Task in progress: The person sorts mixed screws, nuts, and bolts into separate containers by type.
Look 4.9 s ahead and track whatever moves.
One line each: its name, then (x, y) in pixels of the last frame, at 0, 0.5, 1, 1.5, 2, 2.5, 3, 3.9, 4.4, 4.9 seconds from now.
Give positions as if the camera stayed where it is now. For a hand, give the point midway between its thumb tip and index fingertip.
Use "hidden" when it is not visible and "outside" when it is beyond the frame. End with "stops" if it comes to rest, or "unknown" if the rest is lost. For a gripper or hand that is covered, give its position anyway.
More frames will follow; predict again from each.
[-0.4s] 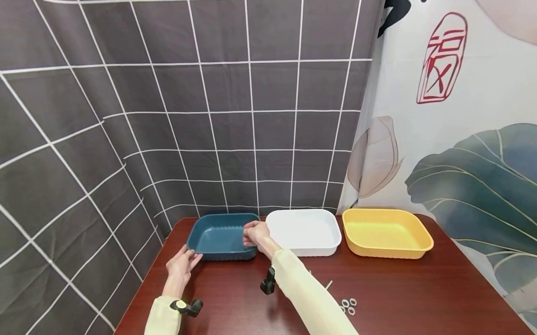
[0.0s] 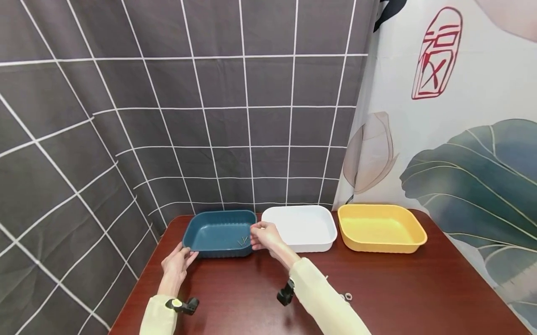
left hand: (187, 248) (186, 247) (188, 255) (242, 255) (263, 246) (266, 243) (269, 242) stops
right hand: (253, 232) (286, 249) (303, 257) (312, 263) (321, 274) (327, 292) (331, 296) (334, 306) stops

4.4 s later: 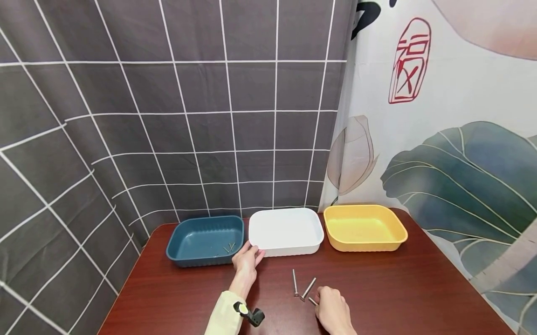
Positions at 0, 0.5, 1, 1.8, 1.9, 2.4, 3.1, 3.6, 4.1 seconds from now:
long silver bolt: (314, 301) (315, 298) (316, 279) (296, 231) (296, 231) (276, 238) stops
right hand: (323, 308) (325, 306) (319, 276) (298, 229) (298, 229) (303, 232) (307, 239) (317, 264) (319, 277)

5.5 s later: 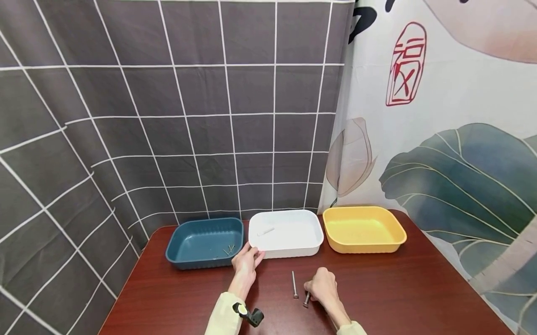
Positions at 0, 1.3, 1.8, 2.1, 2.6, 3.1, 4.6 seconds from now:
long silver bolt: (308, 297) (286, 237) (282, 228) stops
right hand: (316, 289) (300, 230) (304, 234) (306, 245) (308, 264) (305, 274) (301, 277)

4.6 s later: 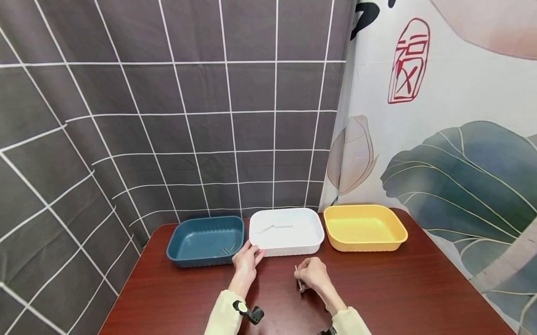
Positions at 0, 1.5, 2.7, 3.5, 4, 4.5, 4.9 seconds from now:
long silver bolt: (299, 278) (273, 224) stops
left hand: (258, 245) (258, 246) (257, 254) (269, 271) (277, 275) (288, 277) (302, 281)
right hand: (302, 276) (297, 229) (347, 243) (411, 239) stops

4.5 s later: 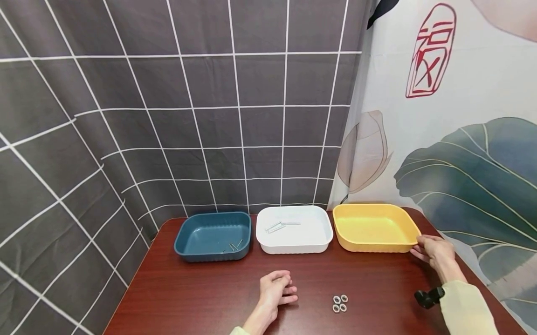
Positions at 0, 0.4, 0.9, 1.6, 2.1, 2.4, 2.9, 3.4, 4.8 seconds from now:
silver hex nut: (336, 308) (336, 308) (336, 308) (336, 308) (336, 308) (336, 308) (334, 306) (334, 307) (348, 243)
left hand: (294, 277) (308, 282) (326, 293) (337, 302) (340, 305) (341, 306) (340, 308) (340, 309) (354, 246)

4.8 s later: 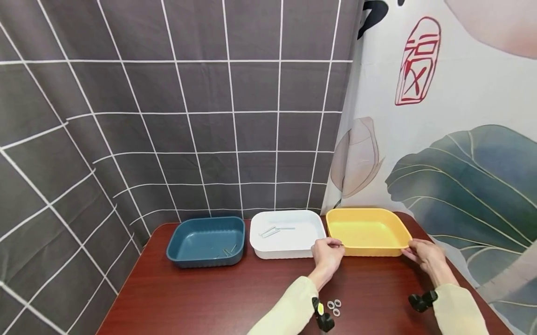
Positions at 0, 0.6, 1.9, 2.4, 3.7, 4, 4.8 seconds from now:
left hand: (346, 249) (355, 240) (329, 276) (331, 294) (336, 308) stops

